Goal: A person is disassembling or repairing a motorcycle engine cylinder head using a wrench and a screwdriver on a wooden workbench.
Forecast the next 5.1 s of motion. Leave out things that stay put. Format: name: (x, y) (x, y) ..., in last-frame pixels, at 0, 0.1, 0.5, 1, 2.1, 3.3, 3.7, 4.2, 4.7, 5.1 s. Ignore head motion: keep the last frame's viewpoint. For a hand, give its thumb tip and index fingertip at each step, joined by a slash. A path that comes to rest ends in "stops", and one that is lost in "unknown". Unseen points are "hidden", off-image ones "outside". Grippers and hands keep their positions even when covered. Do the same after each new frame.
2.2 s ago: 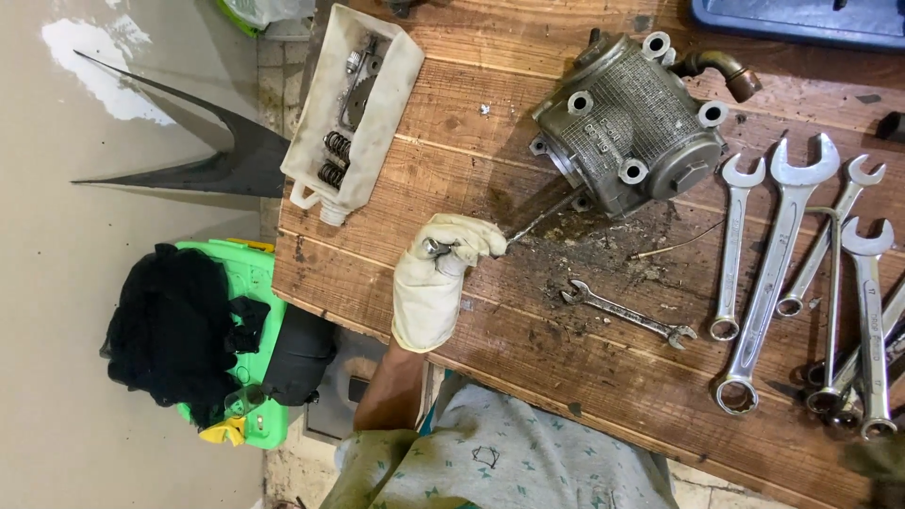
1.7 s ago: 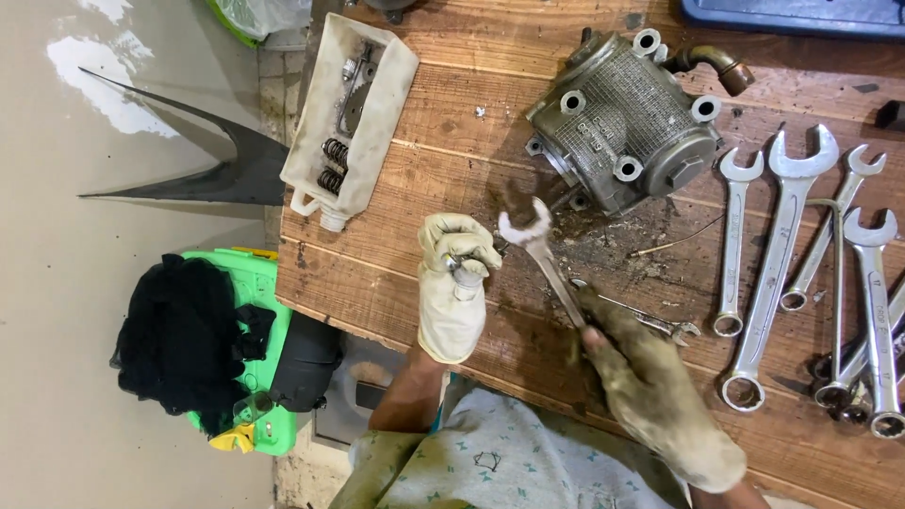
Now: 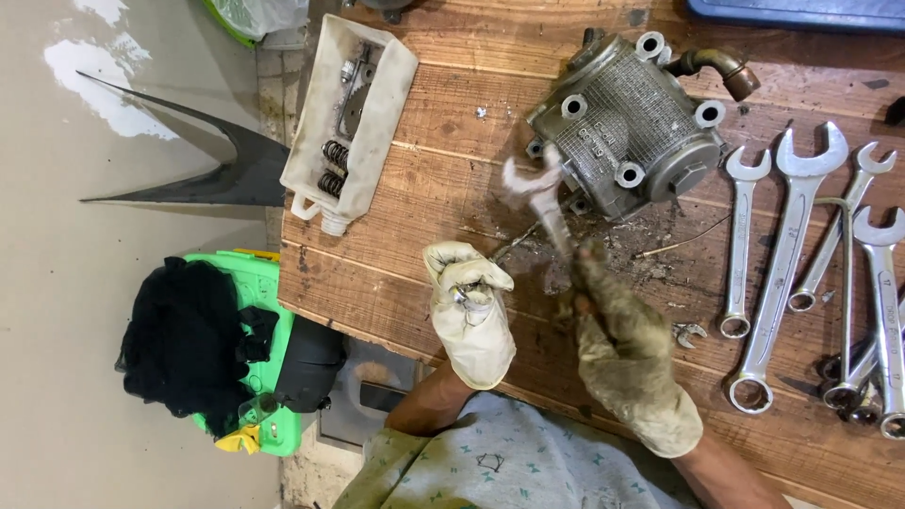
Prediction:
small silver combination wrench: (470, 290) (470, 289) (461, 288) (444, 275) (467, 274) (457, 281) (458, 280) (457, 283) (453, 282) (449, 280)
large tarnished combination wrench: (566, 257) (525, 289) (550, 270) (551, 285) (550, 268) (545, 285) (534, 291) (547, 284) (545, 283) (524, 295)
long dark bolt with a metal shaft on its end: (520, 238) (538, 223) (535, 226) (542, 225) (538, 225) stops
left hand: (476, 270)/(499, 270) (479, 270)/(501, 270) (478, 270)/(492, 270) (472, 255)/(476, 255) (475, 261)/(494, 261) (467, 275)/(475, 264) (466, 276)/(478, 265) (459, 279)/(476, 268) (451, 282)/(474, 270) (450, 279)/(476, 267)
right hand: (576, 317)/(570, 283) (574, 333)/(557, 313) (574, 328)/(559, 286) (577, 321)/(567, 280) (573, 334)/(577, 298) (563, 325)/(554, 284) (569, 324)/(551, 288) (560, 331)/(557, 289) (551, 344)/(535, 317) (569, 336)/(547, 298)

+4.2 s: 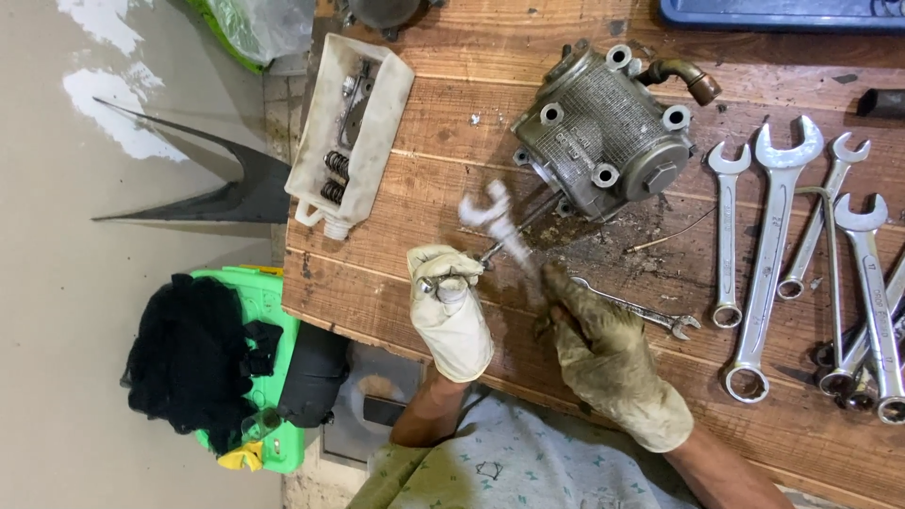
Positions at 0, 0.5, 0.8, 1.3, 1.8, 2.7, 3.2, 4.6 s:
small silver combination wrench: (448, 279) (444, 277) (442, 275) (438, 281) (434, 274) (439, 274) (436, 262) (483, 321)
large tarnished combination wrench: (534, 277) (534, 277) (516, 291) (515, 295) (622, 286) (531, 282) (608, 290) (773, 271)
long dark bolt with a metal shaft on its end: (523, 225) (523, 225) (519, 226) (517, 228) (513, 235) (508, 239) (501, 241) (537, 285)
left hand: (450, 273)/(467, 264) (442, 276)/(465, 267) (442, 274)/(467, 264) (436, 276)/(462, 271) (421, 276)/(455, 265) (418, 261)/(420, 256) (432, 245)/(451, 256) (495, 316)/(496, 322)
right hand: (551, 325)/(546, 284) (544, 339)/(527, 312) (561, 331)/(539, 296) (557, 336)/(556, 319) (611, 309)/(634, 292) (560, 332)/(554, 302) (604, 341)/(615, 314) (525, 301)/(526, 317)

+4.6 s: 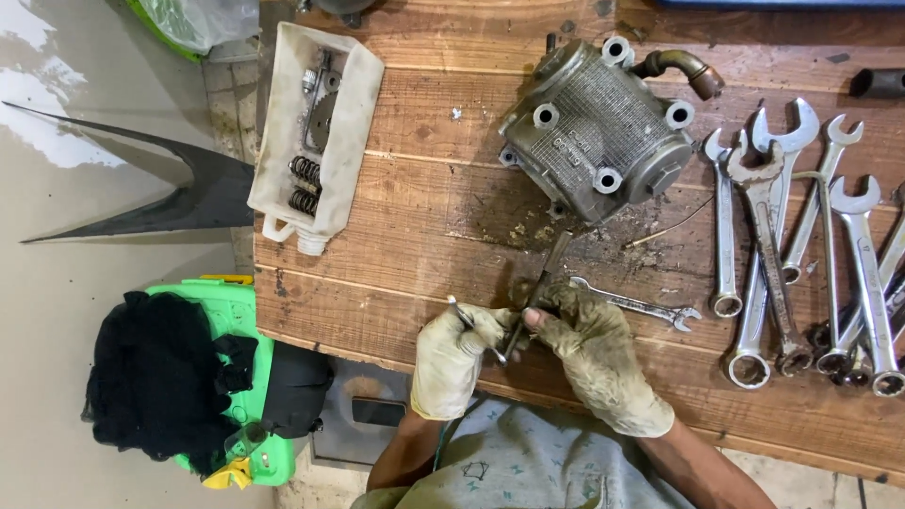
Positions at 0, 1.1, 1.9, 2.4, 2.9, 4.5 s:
small silver combination wrench: (477, 329) (668, 263) (668, 278) stops
long dark bolt with a metal shaft on its end: (534, 294) (699, 319) (507, 258) (484, 236) (482, 239) (479, 225)
left hand: (492, 328)/(492, 333) (644, 296)/(667, 263) (470, 213)/(486, 210) (463, 201)/(474, 203) (446, 185)/(451, 187) (448, 174)/(460, 163)
right hand: (523, 312)/(526, 328) (693, 341)/(680, 307) (525, 263)/(504, 271) (512, 263)/(493, 273) (513, 284)/(499, 284) (494, 274)/(498, 287)

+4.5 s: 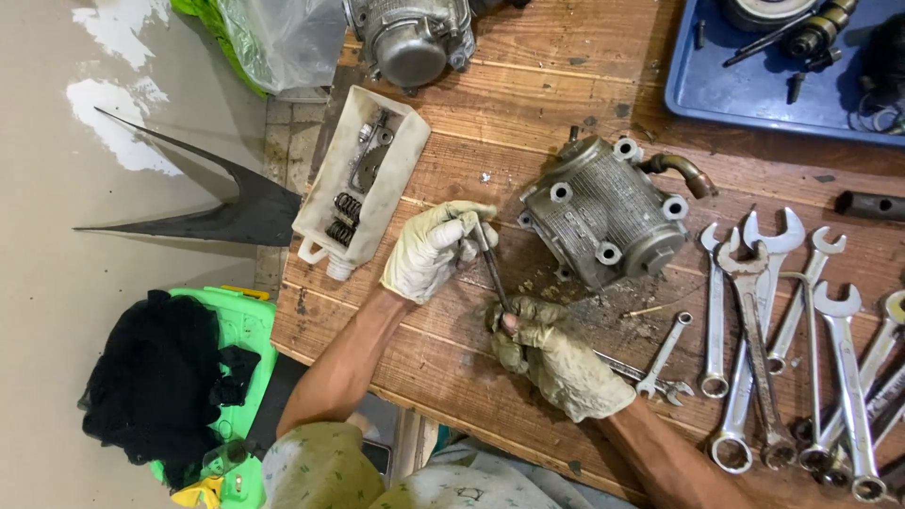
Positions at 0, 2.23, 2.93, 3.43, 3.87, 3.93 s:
long dark bolt with a metal shaft on its end: (493, 271) hidden (443, 335) (483, 313) (520, 332) (523, 331)

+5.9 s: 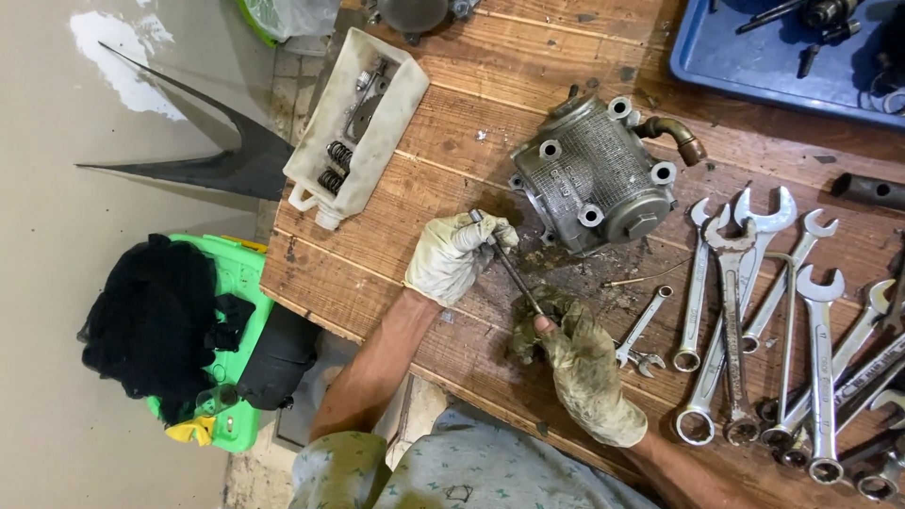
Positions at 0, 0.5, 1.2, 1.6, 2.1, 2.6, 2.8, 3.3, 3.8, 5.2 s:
long dark bolt with a metal shaft on its end: (513, 273) (511, 271) (509, 271) (508, 271) (505, 269) (496, 272) (497, 272) (497, 271) (497, 272) (494, 317)
left hand: (494, 226)/(506, 229) (481, 229)/(499, 232) (486, 228)/(499, 237) (487, 227)/(501, 237) (482, 225)/(497, 235) (473, 225)/(490, 232) (477, 222)/(492, 231) (478, 225)/(493, 231) (479, 224)/(492, 232) (464, 331)/(487, 312)
right hand: (560, 343)/(550, 323) (588, 333)/(549, 318) (540, 324)/(572, 342) (535, 320)/(558, 336) (543, 325)/(558, 333) (528, 327)/(551, 354) (526, 323)/(556, 346) (520, 325)/(515, 340) (524, 316)/(521, 330) (528, 331)/(528, 326)

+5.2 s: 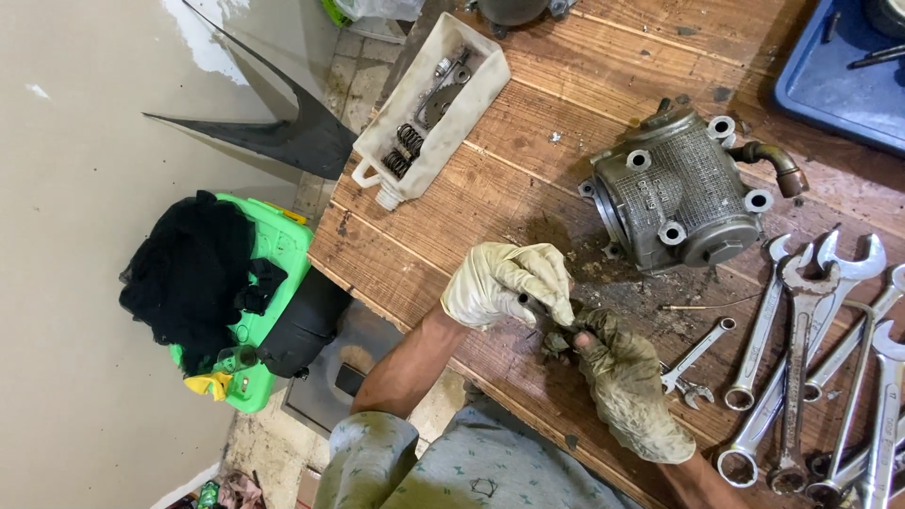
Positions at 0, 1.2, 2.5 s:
long dark bolt with a metal shaft on its end: (552, 317) (547, 309) (546, 297)
left hand: (534, 325)/(560, 309) (520, 264)/(531, 253) (507, 233)/(525, 229)
right hand: (575, 338)/(577, 333) (570, 341)/(566, 343) (583, 334)/(573, 379)

